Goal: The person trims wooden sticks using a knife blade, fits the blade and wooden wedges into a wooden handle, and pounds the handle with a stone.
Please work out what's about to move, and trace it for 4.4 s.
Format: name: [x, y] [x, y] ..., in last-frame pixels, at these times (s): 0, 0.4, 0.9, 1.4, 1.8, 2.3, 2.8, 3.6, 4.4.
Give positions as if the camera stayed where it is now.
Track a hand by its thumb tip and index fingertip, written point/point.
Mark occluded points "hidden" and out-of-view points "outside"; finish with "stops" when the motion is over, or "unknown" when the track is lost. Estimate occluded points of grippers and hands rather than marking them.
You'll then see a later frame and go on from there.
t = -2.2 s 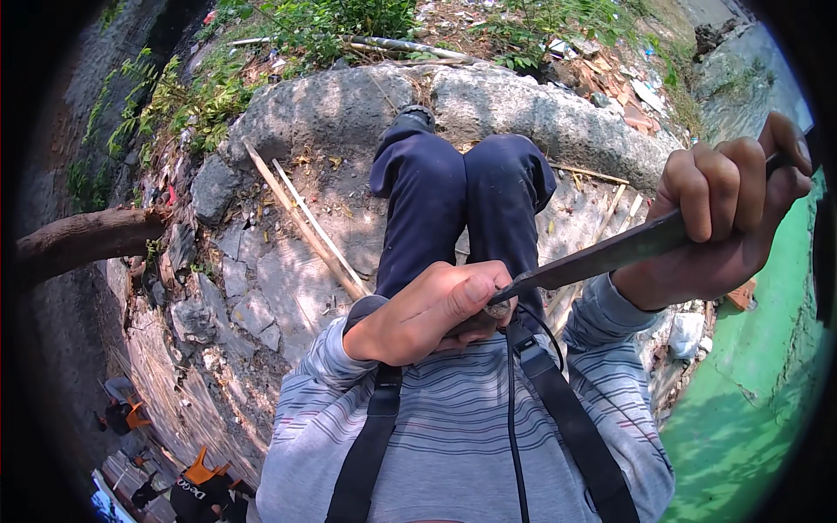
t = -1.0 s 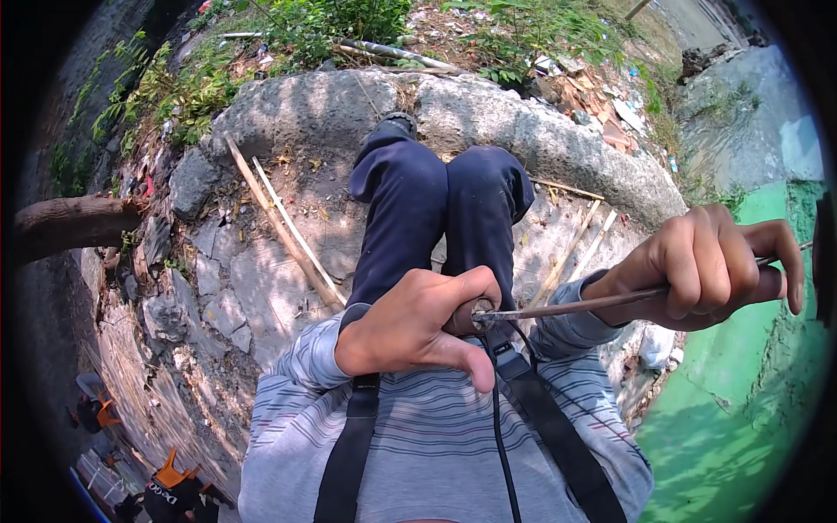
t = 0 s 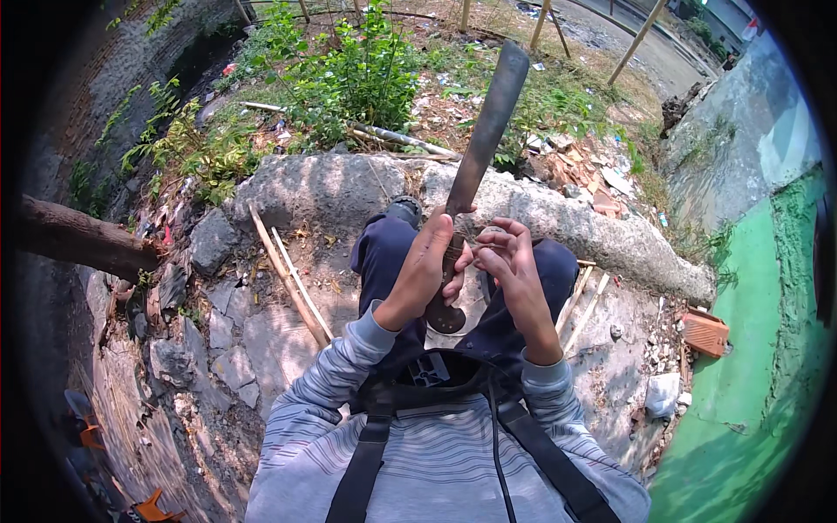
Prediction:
machete with wooden handle: [468, 180] [462, 215] [461, 236] [489, 230] [496, 212] [507, 185] [510, 195] [504, 184] [515, 181]
left hand: [446, 216]/[473, 213] [456, 225]/[464, 231] [460, 233]/[463, 246] [462, 228]/[465, 244] [486, 254]/[475, 256] [462, 244]/[447, 240] [446, 240]/[433, 234] [442, 238]/[430, 227] [440, 241]/[426, 232]
right hand: [484, 250]/[496, 222] [447, 284]/[461, 256] [463, 260]/[458, 261] [493, 243]/[499, 241] [506, 218]/[513, 215] [525, 186]/[529, 184] [517, 194]/[525, 194] [516, 178]/[522, 176] [529, 165]/[535, 165]

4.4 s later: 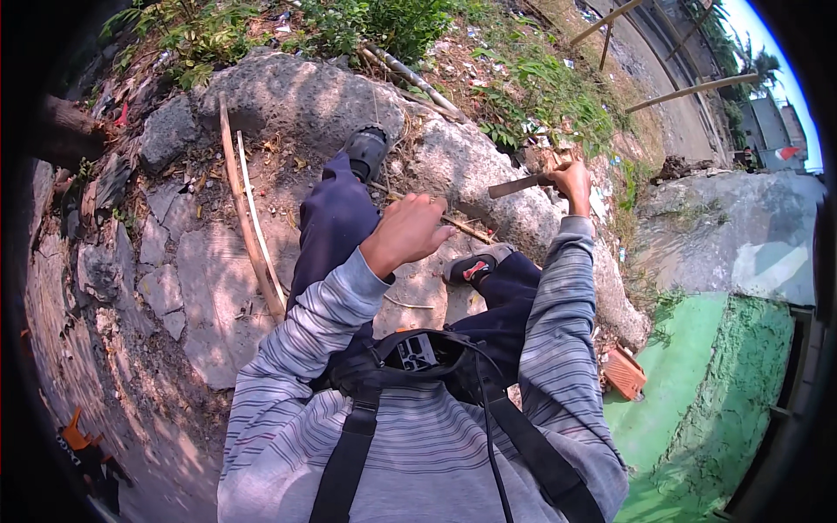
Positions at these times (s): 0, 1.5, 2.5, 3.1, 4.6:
machete with wooden handle: [531, 182] [548, 189] [496, 205] [464, 198] [511, 168]
left hand: [450, 231]/[435, 212] [449, 237]/[435, 218] [416, 183]/[414, 176] [397, 181]/[395, 172] [423, 195]/[417, 187]
right hand: [552, 174]/[557, 176] [583, 193]/[583, 191] [522, 201]/[529, 196] [473, 191]/[480, 184] [531, 164]/[539, 159]

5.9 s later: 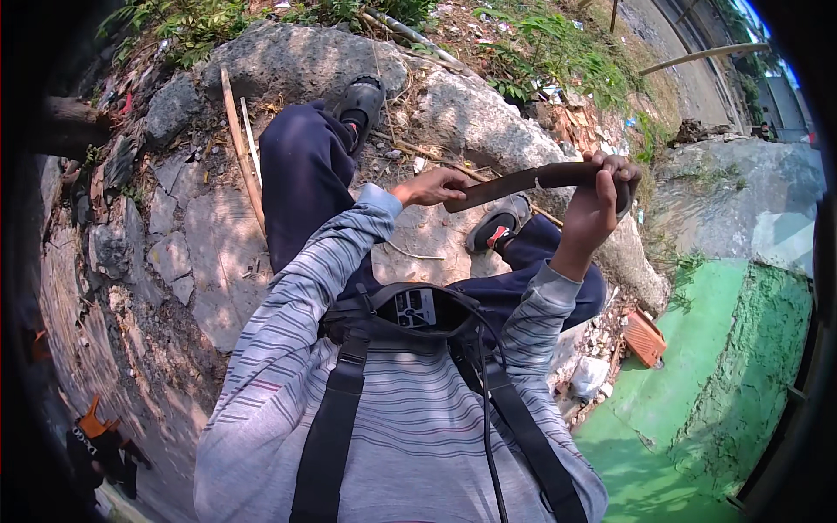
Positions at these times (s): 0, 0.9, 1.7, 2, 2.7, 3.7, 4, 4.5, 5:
machete with wooden handle: [534, 179] [452, 197] [438, 179] [456, 182] [458, 183] [422, 173] [381, 171] [371, 162] [362, 173]
left hand: [465, 199]/[467, 191] [427, 173]/[430, 171] [374, 60]/[402, 71] [437, 115]/[435, 106] [464, 195]/[463, 178] [433, 177]/[419, 176] [397, 171]/[386, 171] [387, 159]/[375, 161] [374, 166]/[362, 169]
right hand: [611, 177]/[623, 175] [464, 194]/[477, 190] [439, 181]/[448, 173] [475, 177]/[484, 169] [466, 185]/[472, 175] [517, 326]/[515, 326] [480, 315]/[487, 323] [494, 318]/[503, 325] [556, 291]/[574, 298]

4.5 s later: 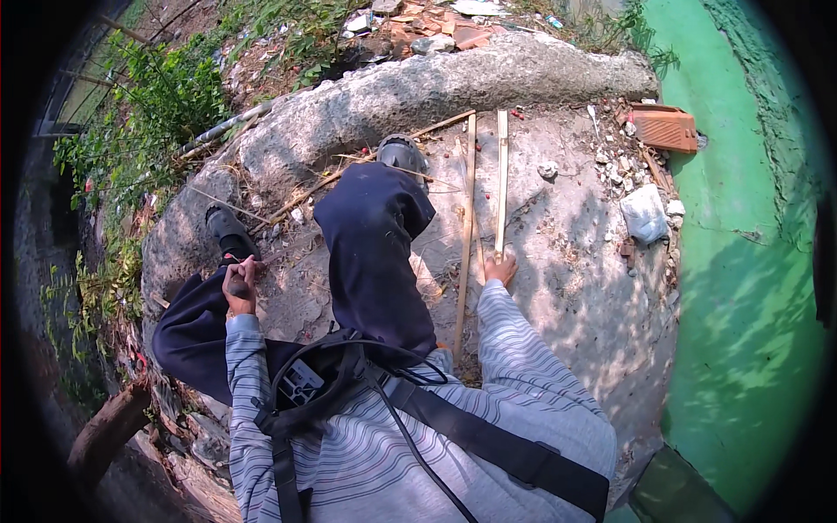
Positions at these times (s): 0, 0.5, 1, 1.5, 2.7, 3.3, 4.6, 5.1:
machete with wooden handle: [243, 275] [247, 287] [266, 262] [255, 272] [274, 235] [272, 235] [274, 230] [278, 227]
small gray stone: [547, 170] [538, 156] [527, 162] [518, 167] [144, 349] [149, 339] [155, 337] [154, 330]
left hand: [251, 260]/[246, 271] [249, 273]/[245, 284] [253, 265]/[247, 275] [261, 268]/[252, 277] [279, 228]/[271, 231] [276, 228]/[267, 230] [274, 223]/[270, 215] [279, 220]/[277, 217]
right hand: [494, 256]/[510, 253] [533, 174]/[559, 163] [544, 177]/[561, 176] [537, 182]/[554, 183] [232, 265]/[223, 243] [228, 258]/[219, 236] [214, 261]/[215, 253] [218, 249]/[220, 243]

